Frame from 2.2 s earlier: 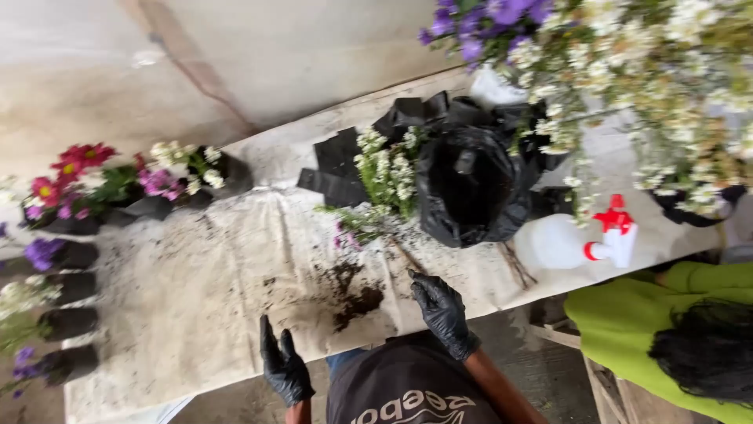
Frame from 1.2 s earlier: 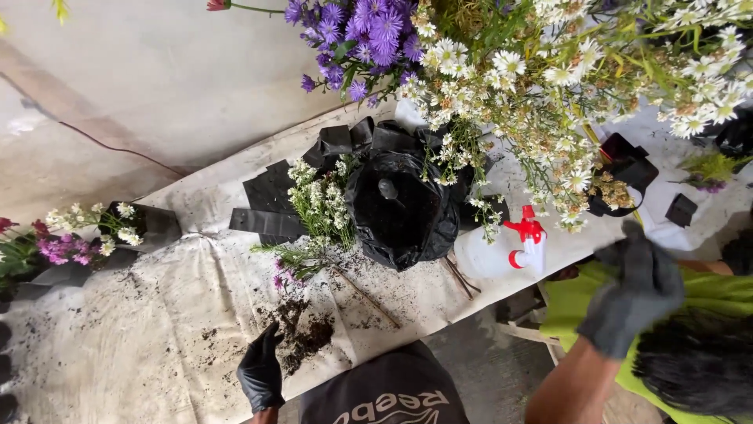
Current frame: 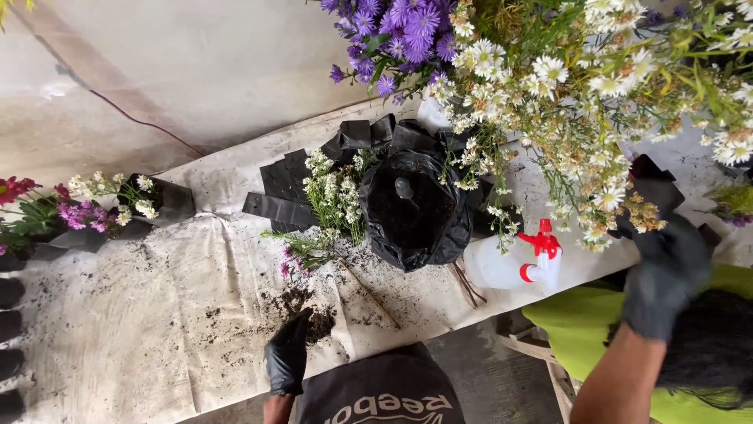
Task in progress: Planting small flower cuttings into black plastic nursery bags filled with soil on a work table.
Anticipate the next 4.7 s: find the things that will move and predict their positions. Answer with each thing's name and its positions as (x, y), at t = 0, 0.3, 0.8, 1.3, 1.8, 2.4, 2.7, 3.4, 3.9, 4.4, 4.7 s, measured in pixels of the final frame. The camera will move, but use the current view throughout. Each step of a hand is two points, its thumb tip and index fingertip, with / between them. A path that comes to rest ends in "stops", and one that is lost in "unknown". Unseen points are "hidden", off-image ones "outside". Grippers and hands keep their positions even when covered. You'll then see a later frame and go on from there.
small black plastic nursery bag: hidden (500, 305) (376, 311) (369, 314) (381, 308) (378, 317) (372, 307) (363, 305) (372, 304) (363, 317) (363, 316)
left hand: (308, 323)/(309, 311) (360, 323)/(365, 298) (378, 328)/(377, 303) (369, 317)/(372, 303) (357, 316)/(353, 297) (369, 320)/(373, 326) (369, 321)/(369, 315) (367, 308)/(339, 282) (374, 309)/(361, 282) (359, 325)/(348, 307) (359, 326)/(350, 314)
right hand: (659, 221)/(661, 211) (517, 329)/(528, 323) (392, 330)/(394, 323) (391, 318)/(391, 299) (390, 300)/(394, 299) (386, 302)/(393, 298) (362, 325)/(373, 316) (374, 310)/(371, 307) (373, 297)/(375, 286) (360, 295)/(365, 299) (363, 290)/(367, 293)

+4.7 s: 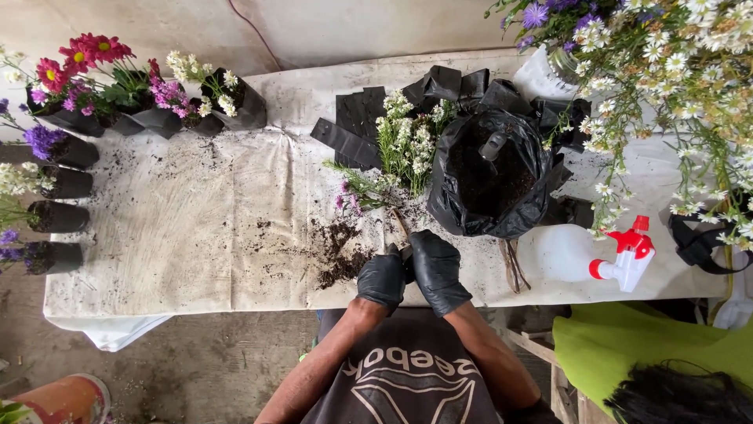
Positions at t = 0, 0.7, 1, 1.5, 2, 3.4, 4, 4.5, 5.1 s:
small black plastic nursery bag: (407, 265) (392, 262) (395, 257) stops
black garden trowel: (492, 150) (492, 150) (492, 150) (492, 150) (493, 152) (526, 215) (541, 208) (510, 201) (504, 202)
large black plastic bag of soil: (492, 175) (492, 175) (492, 175) (492, 175) (492, 175) (481, 176) (482, 188) stops
left hand: (401, 274)/(393, 260) (388, 262)/(383, 267) (395, 257)/(389, 263) (397, 255)/(382, 250) (395, 259)/(377, 251) (474, 146)/(449, 114) (466, 151)/(458, 149) stops
right hand: (415, 241)/(417, 245) (401, 256)/(399, 240) (410, 268)/(400, 261) (467, 217)/(469, 209) (473, 144)/(485, 138) (511, 205)/(521, 200) (530, 199)/(544, 194) (491, 202)/(504, 191) (486, 208)/(496, 198)

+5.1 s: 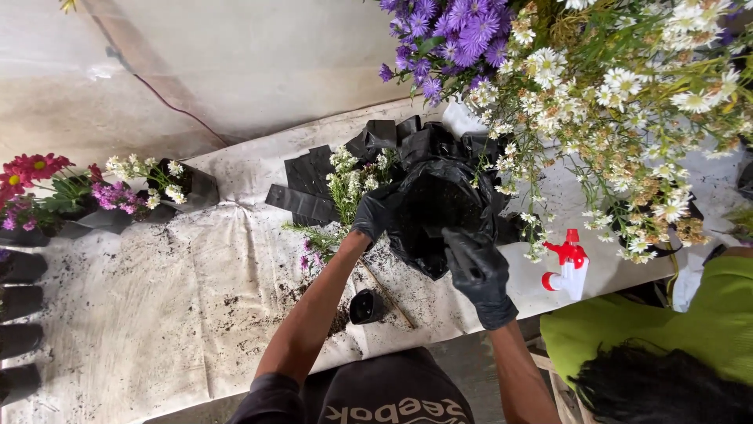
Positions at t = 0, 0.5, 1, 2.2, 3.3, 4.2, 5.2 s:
small black plastic nursery bag: (366, 306) (366, 306) (366, 306) (341, 309) (324, 314) (330, 318) (326, 309)
black garden trowel: (452, 239) (476, 233) (478, 235) (457, 252) (457, 252) (462, 248) (460, 270)
left hand: (410, 196)/(406, 187) (422, 218)/(413, 206) (431, 233)/(422, 215) (336, 309)/(340, 306) (328, 317)/(322, 298) (324, 305)/(318, 314) (315, 308)/(321, 314)
right hand: (439, 246)/(445, 236) (466, 229)/(480, 230) (470, 231)/(484, 231) (384, 324)/(368, 301) (324, 329)/(311, 318) (456, 249)/(456, 251) (480, 290)/(467, 275)

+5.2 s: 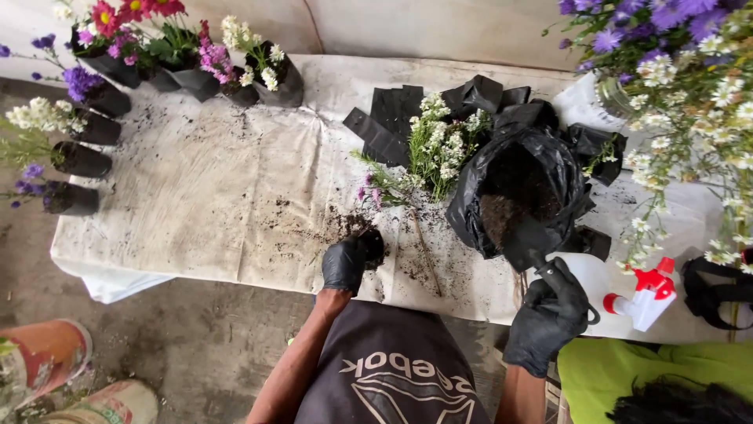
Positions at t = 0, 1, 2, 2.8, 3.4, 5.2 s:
black garden trowel: (535, 256) (414, 246) (389, 242) (380, 239) (496, 258) (541, 219)
left hand: (359, 243)/(361, 250) (370, 241)/(368, 237) (375, 236)/(364, 237) (373, 243)/(364, 244) (374, 243)/(358, 248) (350, 209)/(367, 203)
right hand: (549, 283)/(544, 263) (429, 254)/(429, 245) (397, 232)/(401, 226) (402, 230)/(385, 227) (508, 257)/(506, 258) (565, 230)/(551, 223)

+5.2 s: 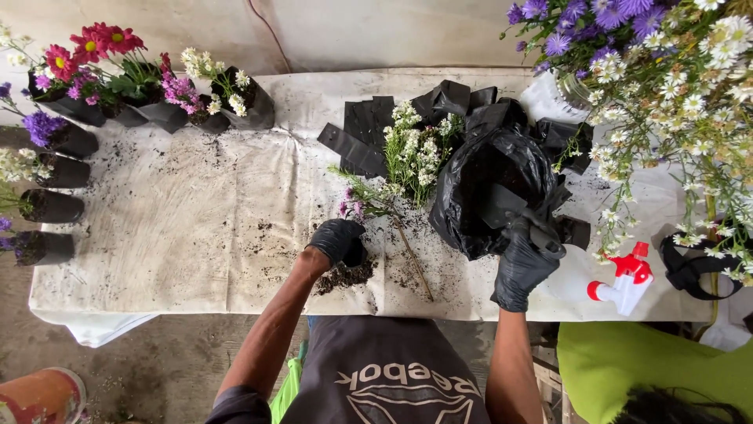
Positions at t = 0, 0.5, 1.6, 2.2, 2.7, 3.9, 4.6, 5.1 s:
small black plastic nursery bag: (352, 253) (356, 264) (354, 260) (352, 261) (359, 259) (360, 256) (342, 269) (349, 268)
black garden trowel: (518, 216) (539, 244) (533, 238) (424, 266) (390, 260) (352, 265) (372, 266) (420, 223)
left hand: (333, 223)/(349, 215) (353, 243)/(356, 246) (341, 252)/(337, 245) (339, 256)/(343, 262) (341, 267)/(336, 242) (366, 263)/(362, 261) (344, 264)/(345, 262) (340, 270)/(336, 256)
right hand: (541, 225)/(527, 219) (541, 234)/(548, 233) (553, 259)/(560, 249) (446, 267)/(443, 260) (398, 258)/(403, 253) (355, 261)/(353, 256) (387, 264)/(383, 261) (433, 237)/(425, 236)

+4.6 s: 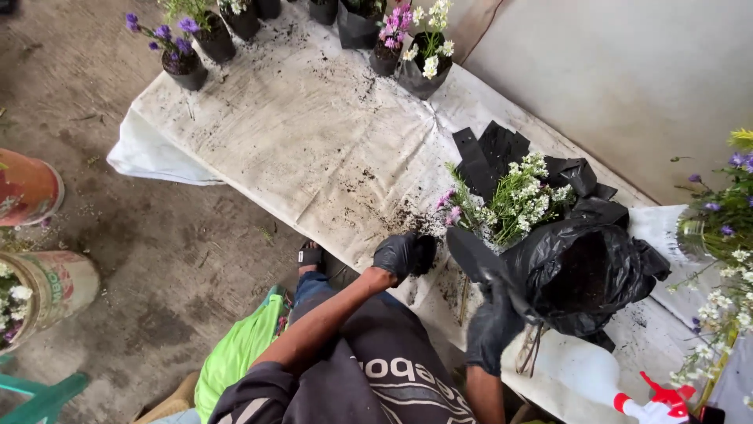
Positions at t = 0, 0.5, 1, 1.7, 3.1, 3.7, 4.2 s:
black garden trowel: (488, 271) (498, 258) (485, 254) stops
left hand: (430, 250)/(426, 249) (416, 253)/(416, 239) (420, 250)/(416, 238) (427, 243)/(421, 230) (439, 262)/(426, 247) (428, 249)/(416, 236) (424, 242)/(413, 237)
right hand: (495, 276)/(493, 272) (500, 275)/(490, 270) (428, 247)/(432, 247) (425, 240)/(431, 240) (431, 246)/(431, 246) (431, 245)/(432, 245) (427, 238)/(430, 236)

